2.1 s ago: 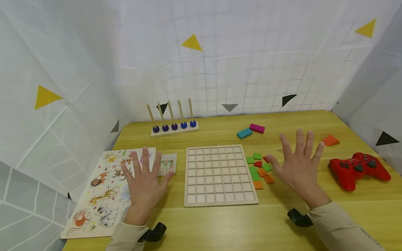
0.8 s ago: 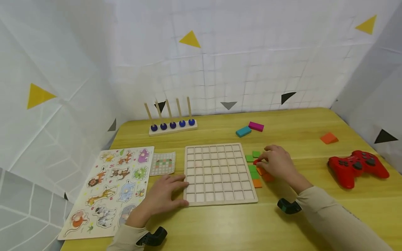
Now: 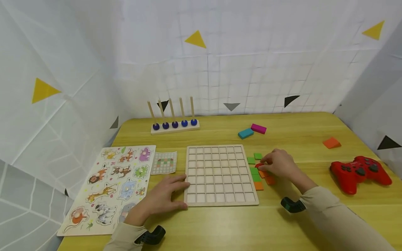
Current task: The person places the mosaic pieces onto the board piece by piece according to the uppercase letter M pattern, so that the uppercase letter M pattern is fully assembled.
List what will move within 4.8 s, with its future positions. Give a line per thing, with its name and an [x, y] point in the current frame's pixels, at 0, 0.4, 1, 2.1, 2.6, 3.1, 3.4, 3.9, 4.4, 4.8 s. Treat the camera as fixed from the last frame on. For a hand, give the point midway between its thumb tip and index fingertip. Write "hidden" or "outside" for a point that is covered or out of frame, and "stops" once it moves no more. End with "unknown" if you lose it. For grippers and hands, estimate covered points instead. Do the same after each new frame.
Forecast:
red quarter-circle mosaic piece: [258, 165] [258, 161] [259, 158] [202, 163] stops
right hand: [263, 166] [264, 162] [264, 161] [207, 164] [207, 163] [205, 164] [206, 164] [251, 145] [260, 153] [259, 153]

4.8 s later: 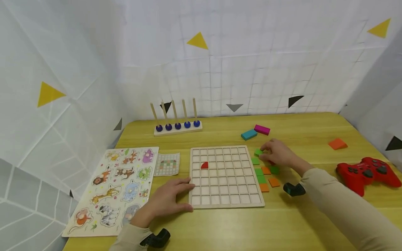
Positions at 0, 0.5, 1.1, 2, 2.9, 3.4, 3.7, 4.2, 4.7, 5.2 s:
green square mosaic piece: [258, 153] [225, 161] [213, 165] stops
orange square mosaic piece: [266, 170] [266, 170] [266, 170] [266, 170] [266, 170] [266, 170] [268, 169] [252, 166] [231, 166] [223, 165]
right hand: [263, 154] [231, 163] [220, 165] [219, 166] [276, 165] [272, 171] [273, 172] [258, 170] [238, 168] [229, 165]

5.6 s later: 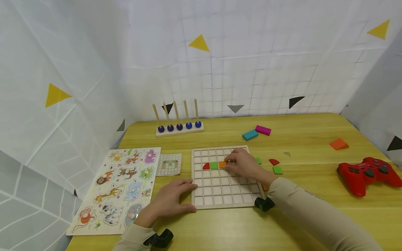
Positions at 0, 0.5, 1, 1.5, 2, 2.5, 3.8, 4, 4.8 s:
green square mosaic piece: [258, 160] [258, 160] [258, 160] [258, 160] [258, 160] [256, 160] [231, 165] stops
right hand: [229, 165] [228, 165] [230, 164] [264, 155] [262, 162] [263, 162] [239, 165] stops

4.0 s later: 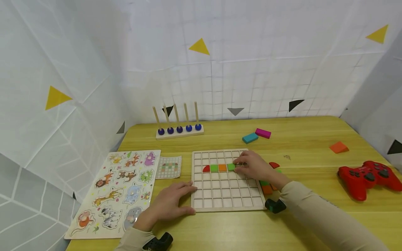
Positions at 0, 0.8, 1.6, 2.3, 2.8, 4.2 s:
red quarter-circle mosaic piece: [274, 165] [274, 165] [274, 165] [274, 165] [274, 165] [259, 164]
right hand: [239, 167] [239, 168] [263, 161] [280, 161] [277, 166] [263, 167]

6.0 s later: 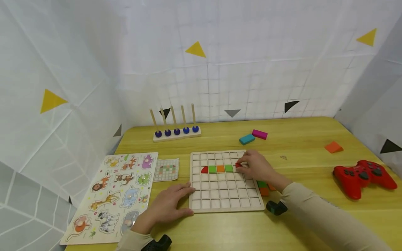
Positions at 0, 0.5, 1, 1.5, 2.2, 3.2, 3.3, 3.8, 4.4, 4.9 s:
green square mosaic piece: [274, 175] [274, 175] [274, 175] [274, 175] [273, 175] [231, 171] [224, 172] [208, 176] stops
right hand: [241, 168] [240, 168] [241, 170] [268, 164] [278, 176] [238, 173] [230, 174] [213, 178] stops

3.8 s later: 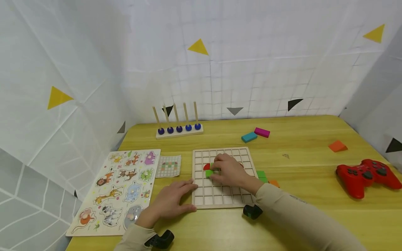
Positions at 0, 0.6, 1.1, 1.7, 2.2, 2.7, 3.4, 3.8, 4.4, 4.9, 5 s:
orange square mosaic piece: [274, 183] [274, 183] [274, 183] [274, 183] [274, 183] [274, 183] [260, 177] [235, 180] [214, 185] [208, 182] [207, 181]
right hand: [214, 175] [212, 175] [214, 174] [272, 171] [280, 184] [280, 186] [267, 181] [242, 183] [220, 187] [214, 183] [214, 183]

